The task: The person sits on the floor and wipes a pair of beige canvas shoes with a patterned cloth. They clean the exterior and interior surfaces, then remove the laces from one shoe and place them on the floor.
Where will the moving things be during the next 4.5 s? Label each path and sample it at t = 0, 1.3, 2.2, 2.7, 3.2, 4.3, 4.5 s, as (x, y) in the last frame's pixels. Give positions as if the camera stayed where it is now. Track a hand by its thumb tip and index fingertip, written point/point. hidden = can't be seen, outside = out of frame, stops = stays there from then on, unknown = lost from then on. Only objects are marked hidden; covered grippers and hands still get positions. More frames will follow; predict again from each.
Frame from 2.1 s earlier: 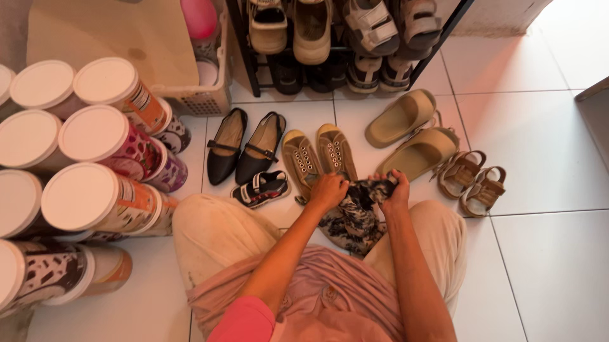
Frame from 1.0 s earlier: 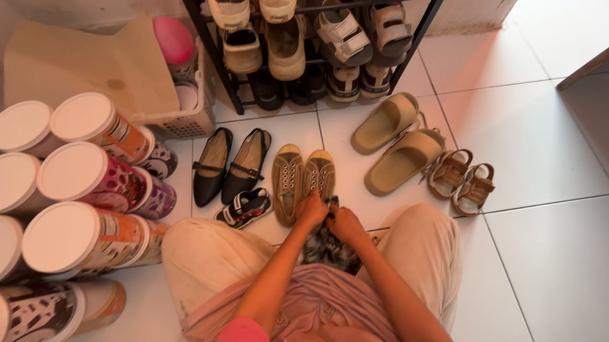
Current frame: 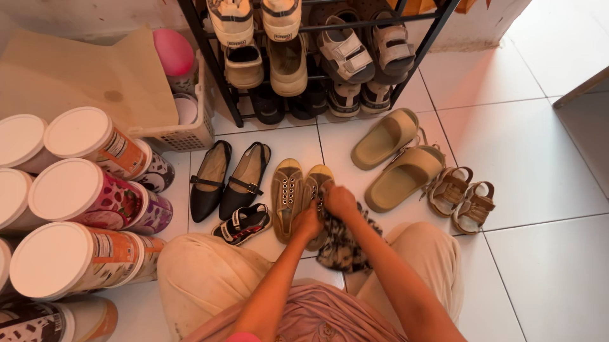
black and beige patterned cloth: (344, 245) (349, 262) (352, 249) (352, 237) (351, 255) (333, 262) (335, 249)
beige canvas shoe: (317, 198) (326, 212) (331, 207) (331, 204) (334, 211) (333, 210) (329, 214)
left hand: (323, 221)/(318, 199) (333, 230)/(320, 202) (336, 232)/(328, 200) (336, 234)/(326, 199) (335, 236)/(328, 204) (327, 232)/(340, 193) (323, 242)/(338, 204)
right hand: (328, 193)/(327, 185) (329, 205)/(332, 199) (335, 190)/(344, 189) (335, 167)/(343, 171) (335, 204)/(344, 202) (339, 203)/(339, 201) (343, 195)/(343, 192)

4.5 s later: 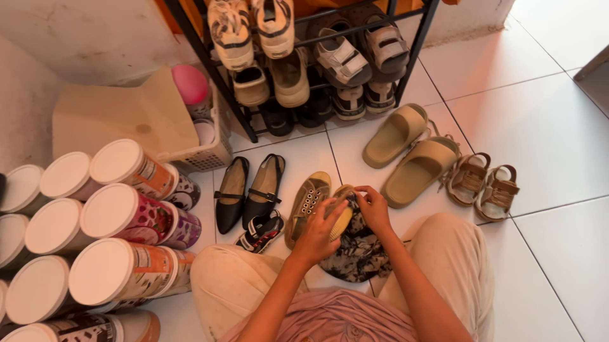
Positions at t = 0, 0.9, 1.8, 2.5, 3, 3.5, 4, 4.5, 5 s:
black and beige patterned cloth: (355, 247) (355, 242) (346, 248) (338, 249) (339, 250) (346, 250) (346, 250) (347, 254) (335, 251)
beige canvas shoe: (341, 211) (327, 199) (321, 197) (325, 203) (332, 202) (338, 205) (335, 201) (327, 206) (326, 200)
left hand: (339, 238)/(348, 200) (325, 182)/(333, 182) (318, 176)/(325, 176) (311, 179)/(318, 179) (323, 181)/(328, 179) (323, 183)/(329, 181) (322, 182)/(327, 180) (304, 184)/(310, 187) (322, 178)/(324, 179)
right hand: (356, 194)/(357, 191) (335, 190)/(335, 185) (326, 190)/(329, 185) (350, 203)/(351, 204) (348, 195)/(347, 198) (359, 201)/(361, 203) (354, 199)/(356, 201) (355, 201)/(358, 204) (335, 188)/(338, 185)

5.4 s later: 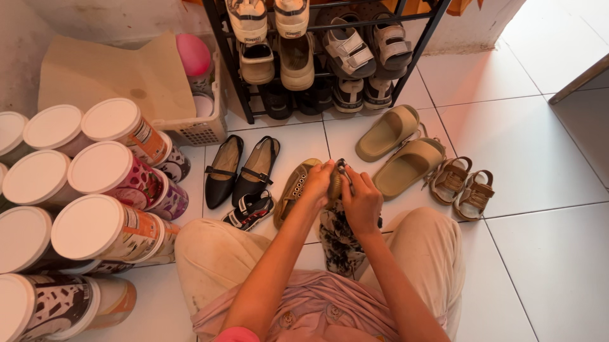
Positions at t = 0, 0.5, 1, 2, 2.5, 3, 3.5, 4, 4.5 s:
black and beige patterned cloth: (340, 237) (349, 238) (357, 229) (356, 240) (360, 239) (338, 236) stops
beige canvas shoe: (332, 185) (327, 181) (319, 182) (348, 212) (323, 195) (321, 184) (325, 186) (335, 188) (332, 189)
left hand: (331, 159)/(336, 166) (334, 181)/(292, 169) (305, 160)/(315, 161) (318, 238)/(323, 205) (316, 206)/(306, 183) (323, 194)/(320, 171) (319, 198)/(322, 172) (312, 203)/(322, 176) (319, 210)/(324, 186)
right hand: (345, 178)/(347, 167) (342, 172)/(343, 163) (332, 189)/(336, 182) (358, 195)/(357, 197) (339, 193)/(339, 190) (330, 181)/(329, 180) (340, 186)/(341, 189) (330, 186)/(331, 186) (355, 181)/(358, 184)

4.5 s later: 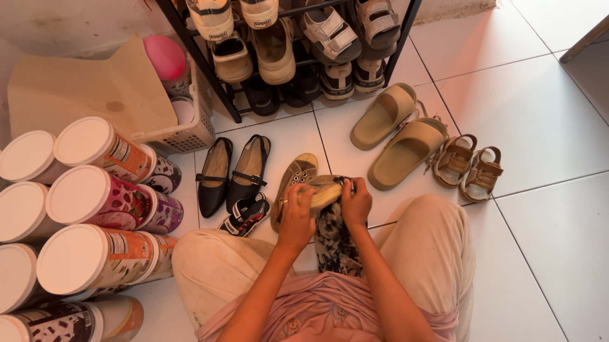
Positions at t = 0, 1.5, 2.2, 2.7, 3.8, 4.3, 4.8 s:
black and beige patterned cloth: (336, 237) (345, 239) (338, 234) (351, 231) stops
beige canvas shoe: (322, 192) (331, 189) (327, 186) (324, 191) (322, 211) stops
left hand: (310, 215)/(312, 190) (303, 222)/(297, 192) (316, 215)/(297, 195) (319, 226)/(306, 220) (328, 224)/(322, 196) (323, 217)/(318, 192) (319, 216)/(319, 192)
right hand: (347, 179)/(351, 181) (307, 200)/(313, 200) (349, 177)/(353, 179) (374, 166)/(374, 167) (318, 183)/(321, 183) (322, 179)/(327, 177) (326, 177)/(332, 176)

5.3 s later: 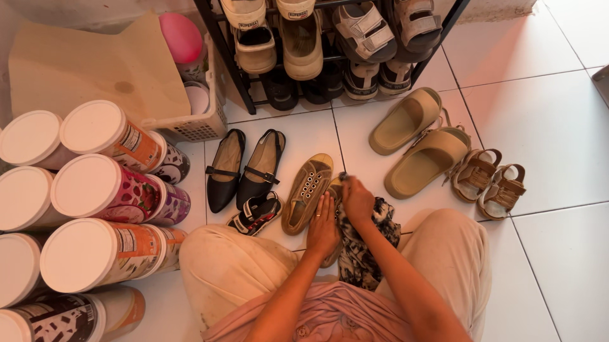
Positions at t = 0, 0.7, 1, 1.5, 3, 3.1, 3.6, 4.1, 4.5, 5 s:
right hand: (344, 182)/(349, 181) (340, 181)/(343, 178) (332, 188)/(334, 184) (336, 189)/(340, 187) (346, 182)/(350, 182) (342, 184)/(346, 181) (341, 181)/(343, 177) (340, 220)/(339, 216) (364, 193)/(362, 186) (342, 244)/(340, 243)

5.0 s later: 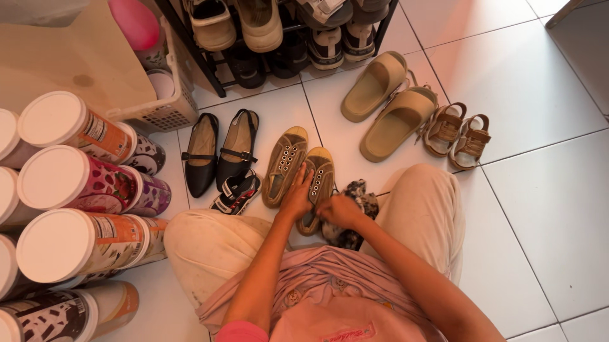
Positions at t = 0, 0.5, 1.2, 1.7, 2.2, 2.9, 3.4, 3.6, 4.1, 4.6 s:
beige canvas shoe: (316, 189) (315, 187) (316, 186) (313, 183) (311, 177) stops
left hand: (305, 203)/(312, 169) (310, 199)/(307, 165) (325, 186)/(317, 183) (311, 179)/(303, 182) (311, 171)/(301, 174) (312, 171)/(305, 173) (312, 170)/(306, 173) (310, 170)/(306, 173) stops
right hand: (322, 213)/(320, 213) (337, 169)/(337, 169) (350, 160)/(349, 162) (337, 160)/(340, 156) (326, 155)/(323, 148) (328, 190)/(324, 184) (319, 194)/(324, 188) (318, 178)/(325, 173) (325, 135)/(329, 134) (311, 169)/(313, 164)

